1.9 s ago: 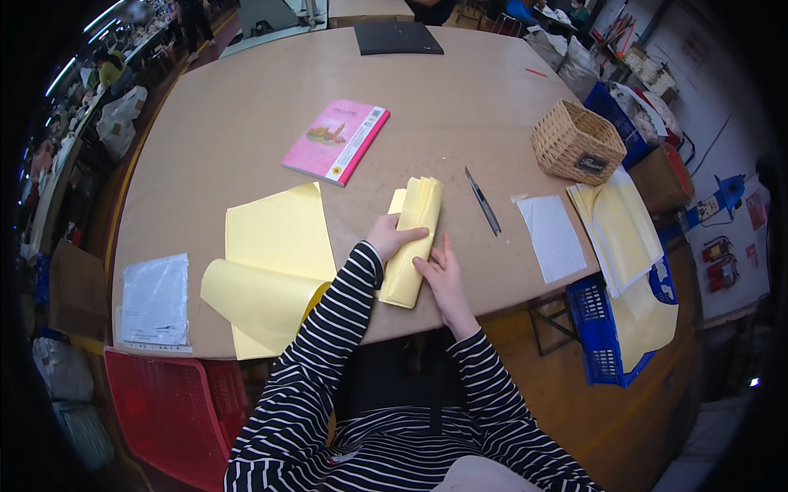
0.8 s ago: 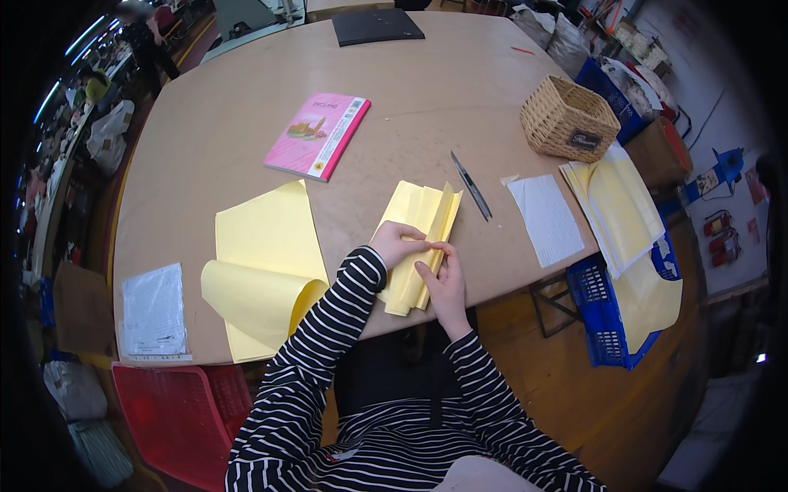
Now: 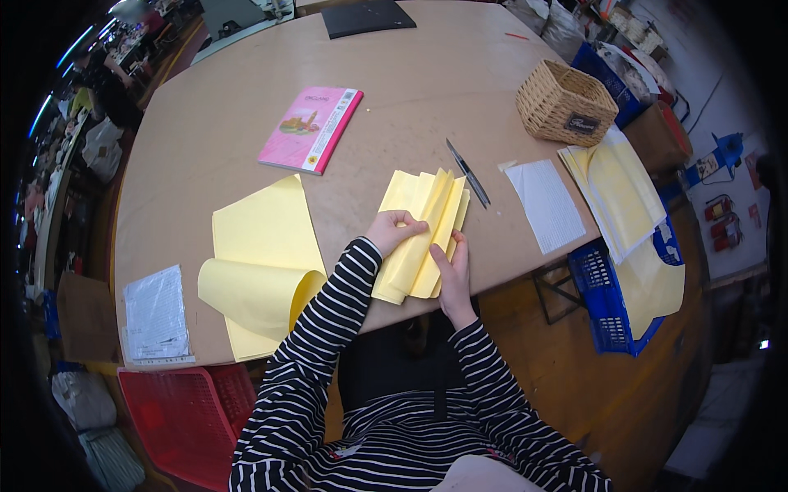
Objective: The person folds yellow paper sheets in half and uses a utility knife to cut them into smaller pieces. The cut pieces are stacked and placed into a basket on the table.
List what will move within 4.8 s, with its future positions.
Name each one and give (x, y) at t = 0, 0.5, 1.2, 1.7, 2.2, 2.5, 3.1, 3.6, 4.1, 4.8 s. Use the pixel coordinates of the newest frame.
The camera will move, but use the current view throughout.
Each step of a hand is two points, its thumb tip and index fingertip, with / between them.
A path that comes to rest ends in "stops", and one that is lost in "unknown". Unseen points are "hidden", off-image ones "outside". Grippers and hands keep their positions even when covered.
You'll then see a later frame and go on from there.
stack of yellow paper sheets: (419, 236) (420, 232) (409, 225) (437, 247) (452, 247) (442, 246) (457, 237) (431, 223) (526, 209) (537, 210)
left hand: (426, 225)/(416, 233) (416, 211)/(407, 209) (401, 208)/(409, 194) (444, 247)/(441, 214) (443, 242)/(443, 240) (434, 243)/(429, 237) (411, 223)/(409, 196) (409, 213)/(404, 189) (403, 215)/(405, 205) (401, 217)/(405, 211)
right hand: (435, 245)/(446, 231) (446, 244)/(437, 241) (576, 248)/(600, 227) (441, 255)/(467, 245) (463, 262)/(472, 261) (450, 262)/(458, 263) (525, 232)/(533, 207) (464, 246)/(485, 225) (544, 235)/(548, 217) (555, 234)/(563, 221)

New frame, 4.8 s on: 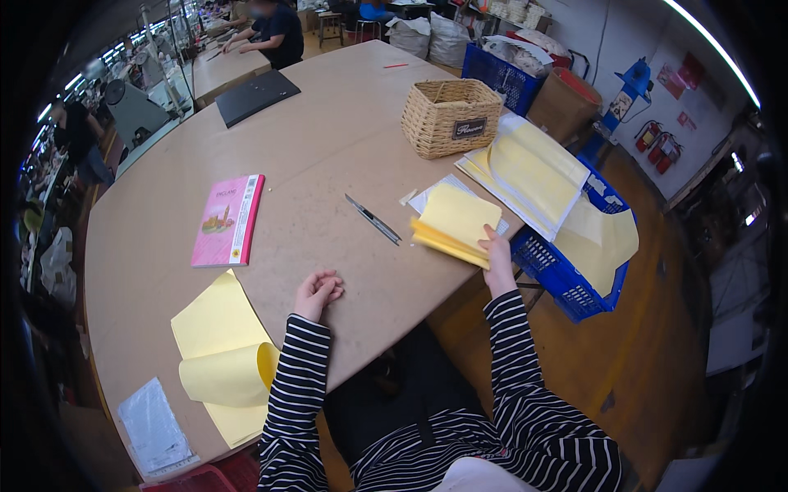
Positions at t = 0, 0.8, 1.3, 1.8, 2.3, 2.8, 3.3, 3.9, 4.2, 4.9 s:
stack of yellow paper sheets: (456, 225) (474, 217) stops
stack of yellow paper sheets: (225, 357) (225, 357) (235, 358) (242, 368) (259, 381) (335, 281) (319, 279) (368, 287) (362, 287) (356, 298)
left hand: (330, 280)/(333, 272) (347, 268)/(351, 263) (365, 287)/(366, 282) (273, 429)/(256, 439) (251, 437)/(236, 430) (279, 342)/(269, 326) (309, 317)/(306, 304) (332, 318)/(324, 297) (341, 316)/(333, 297) (335, 319)/(330, 308)
right hand: (479, 241)/(485, 225) (320, 332)/(291, 293) (240, 306)/(231, 256) (214, 313)/(205, 284) (273, 316)/(266, 302) (415, 276)/(414, 258) (332, 348)/(319, 316) (381, 301)/(386, 283) (380, 325)/(381, 280) (376, 319)/(377, 304)

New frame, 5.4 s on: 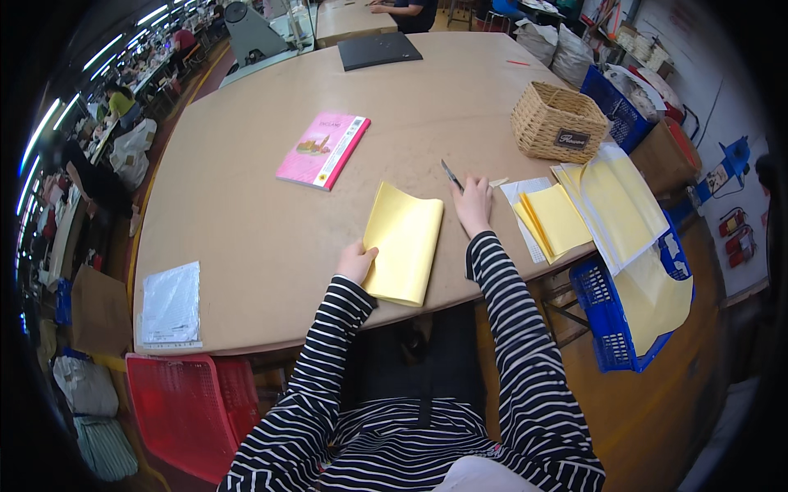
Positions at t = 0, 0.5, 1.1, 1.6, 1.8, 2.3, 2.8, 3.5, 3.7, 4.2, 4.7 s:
stack of yellow paper sheets: (403, 244) (403, 245) (402, 249) (400, 242) (401, 242) (408, 225) (404, 222) (384, 223) (382, 218) (385, 235) (388, 239)
utility knife: (457, 182) (470, 216) (442, 244) (453, 192) (445, 242) (449, 236) (460, 290) (456, 288) (457, 287) (455, 296) (450, 300)
left hand: (372, 250)/(372, 246) (374, 253)/(370, 249) (374, 252)/(370, 249) (372, 249)/(366, 246) (373, 250)/(367, 249) (378, 228)/(371, 229) (374, 227)/(369, 219) (357, 232)/(360, 227) (355, 228)/(357, 222) (360, 241)/(361, 232) (378, 235)/(363, 211)
right hand: (457, 185)/(470, 177) (463, 213)/(469, 223) (437, 250)/(438, 243) (441, 197)/(439, 190) (441, 244)/(435, 237) (447, 239)/(440, 229) (458, 290)/(452, 280) (461, 297)/(458, 302) (461, 298)/(460, 303) (457, 299)/(455, 303) (452, 308)/(450, 292)

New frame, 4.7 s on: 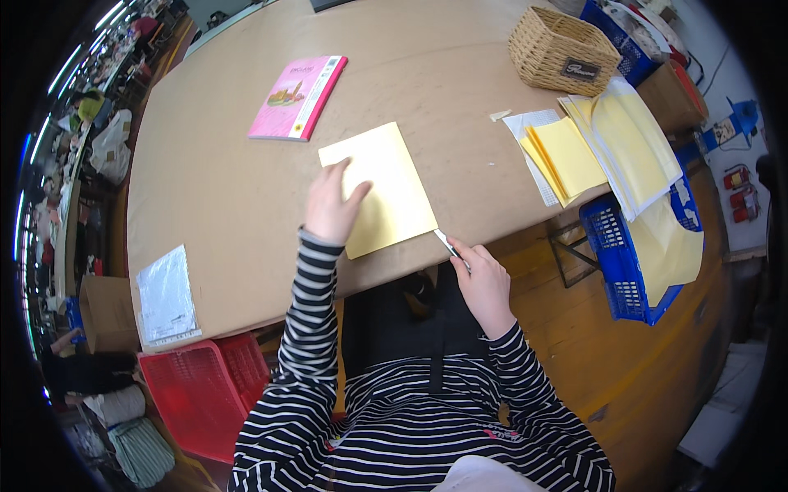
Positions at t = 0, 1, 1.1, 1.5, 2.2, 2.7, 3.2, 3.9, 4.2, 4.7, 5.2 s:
stack of yellow paper sheets: (379, 188) (377, 187) (377, 187) (378, 187) (377, 183) (381, 181) (395, 220) (400, 232) (402, 231) (406, 235) (406, 236)
utility knife: (454, 252) (455, 212) (449, 202) (423, 147) (443, 131) stops
left hand: (366, 185)/(347, 160) (412, 173)/(398, 148) unknown
right hand: (458, 259)/(454, 242) (464, 227)/(452, 207) (459, 216)/(447, 196) (427, 155)/(415, 139) (403, 194)/(416, 169) (420, 192)/(423, 187) (419, 254)/(428, 261) (419, 269)/(418, 254) (420, 269)/(418, 266) (422, 270)/(419, 267) (429, 263)/(451, 229)

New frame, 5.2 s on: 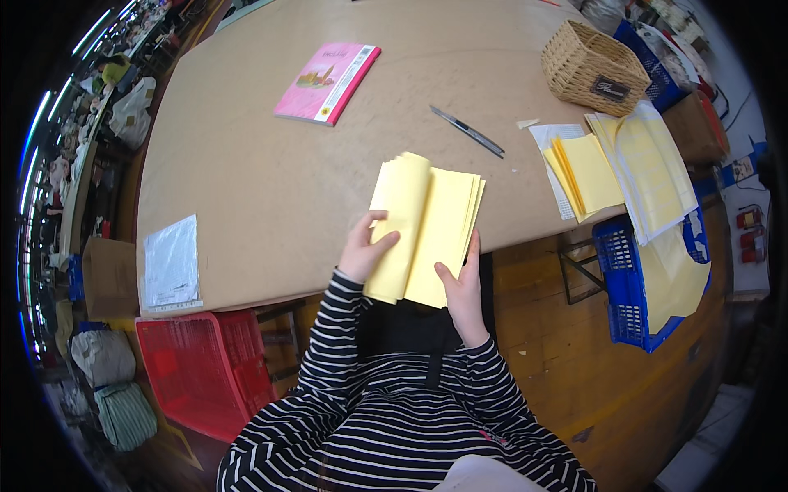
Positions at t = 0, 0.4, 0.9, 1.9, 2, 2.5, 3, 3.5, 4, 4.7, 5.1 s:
stack of yellow paper sheets: (421, 231) (424, 231) (422, 218) (378, 230) (372, 231) (377, 231) (441, 209) (426, 187) (426, 180) (440, 208) (427, 205)
stack of yellow paper sheets: hidden hidden hidden (560, 183) (567, 174) (579, 170) (585, 173) stops
left hand: (400, 234)/(390, 215) (386, 227)/(378, 198) (388, 224)/(381, 200) (353, 226)/(356, 212) (348, 228)/(350, 214) (349, 228)/(347, 211) (374, 201)/(380, 177) (372, 197)/(364, 173) (419, 220)/(409, 193) (418, 217)/(419, 198) (406, 209)/(399, 213)
right hand: (440, 261)/(466, 230) (475, 251)/(473, 238) (462, 254)/(466, 232) (596, 201)/(598, 185) (593, 202)/(588, 186) (604, 192)/(618, 191) (503, 197)/(504, 187) (491, 212)/(492, 203) (414, 241)/(425, 210) (434, 228)/(445, 203) (434, 228)/(445, 204)

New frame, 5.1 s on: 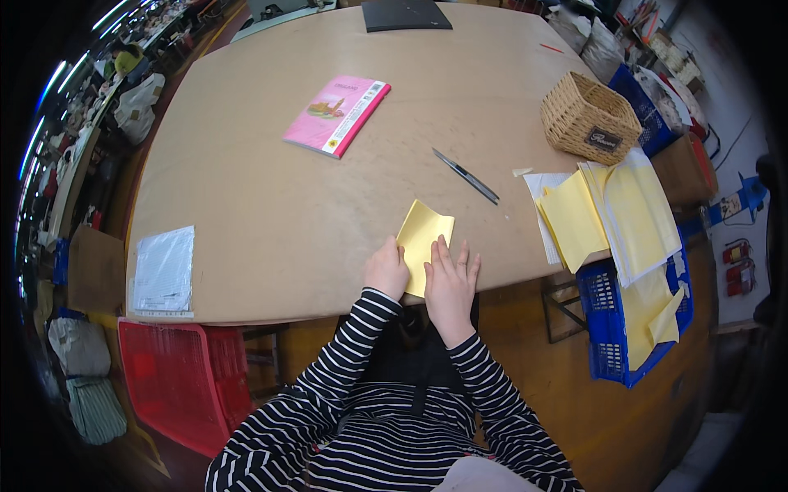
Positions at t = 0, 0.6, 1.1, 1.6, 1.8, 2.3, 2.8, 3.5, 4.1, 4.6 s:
stack of yellow paper sheets: (422, 244) (413, 233) (414, 231) (415, 233) (414, 235) (414, 232) (416, 223) (391, 212) (408, 231) (405, 237)
utility knife: (468, 177) (462, 173) (474, 200) (450, 244) (447, 234) (449, 222) (448, 239) (459, 284) (453, 299) (456, 298)
left hand: (401, 246)/(394, 249) (392, 231)/(389, 235) (394, 232)/(392, 237) (395, 234)/(391, 240) (395, 235)/(390, 241) (394, 233)/(390, 238) (395, 225)/(391, 229) (369, 212)/(376, 214) (389, 233)/(384, 230) (443, 231)/(430, 203)
right hand: (427, 266)/(439, 244) (458, 172)/(471, 155) (476, 204)/(480, 193) (449, 246)/(450, 237) (445, 237)/(447, 230) (441, 224)/(442, 215) (449, 246)/(448, 235) (462, 291)/(460, 270) (456, 298)/(460, 291) (454, 306)/(460, 291)

